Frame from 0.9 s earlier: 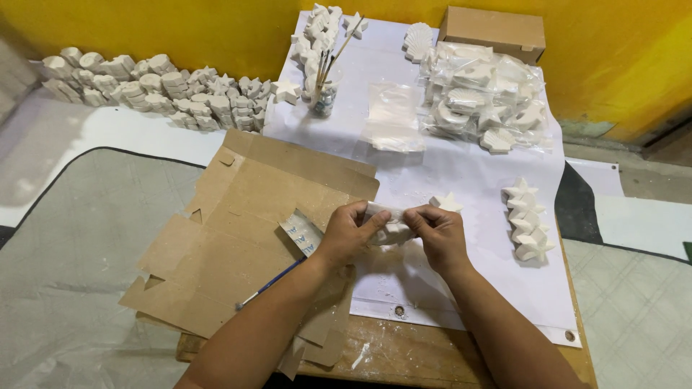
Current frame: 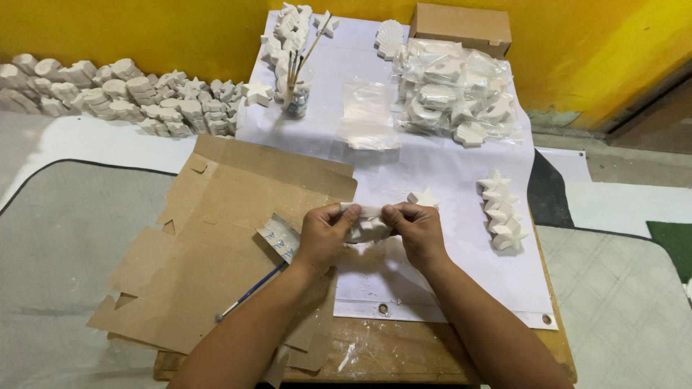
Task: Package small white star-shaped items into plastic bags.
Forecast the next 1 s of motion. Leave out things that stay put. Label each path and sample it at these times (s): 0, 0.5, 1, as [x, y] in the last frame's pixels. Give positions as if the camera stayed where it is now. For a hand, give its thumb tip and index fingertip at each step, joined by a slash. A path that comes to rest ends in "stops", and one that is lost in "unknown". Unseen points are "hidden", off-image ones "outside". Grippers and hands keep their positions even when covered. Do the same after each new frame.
left hand: [369, 205]/[371, 216] [356, 200]/[360, 214] [358, 203]/[358, 224]
right hand: [382, 206]/[379, 213] [361, 231]/[367, 212] [364, 233]/[367, 216]

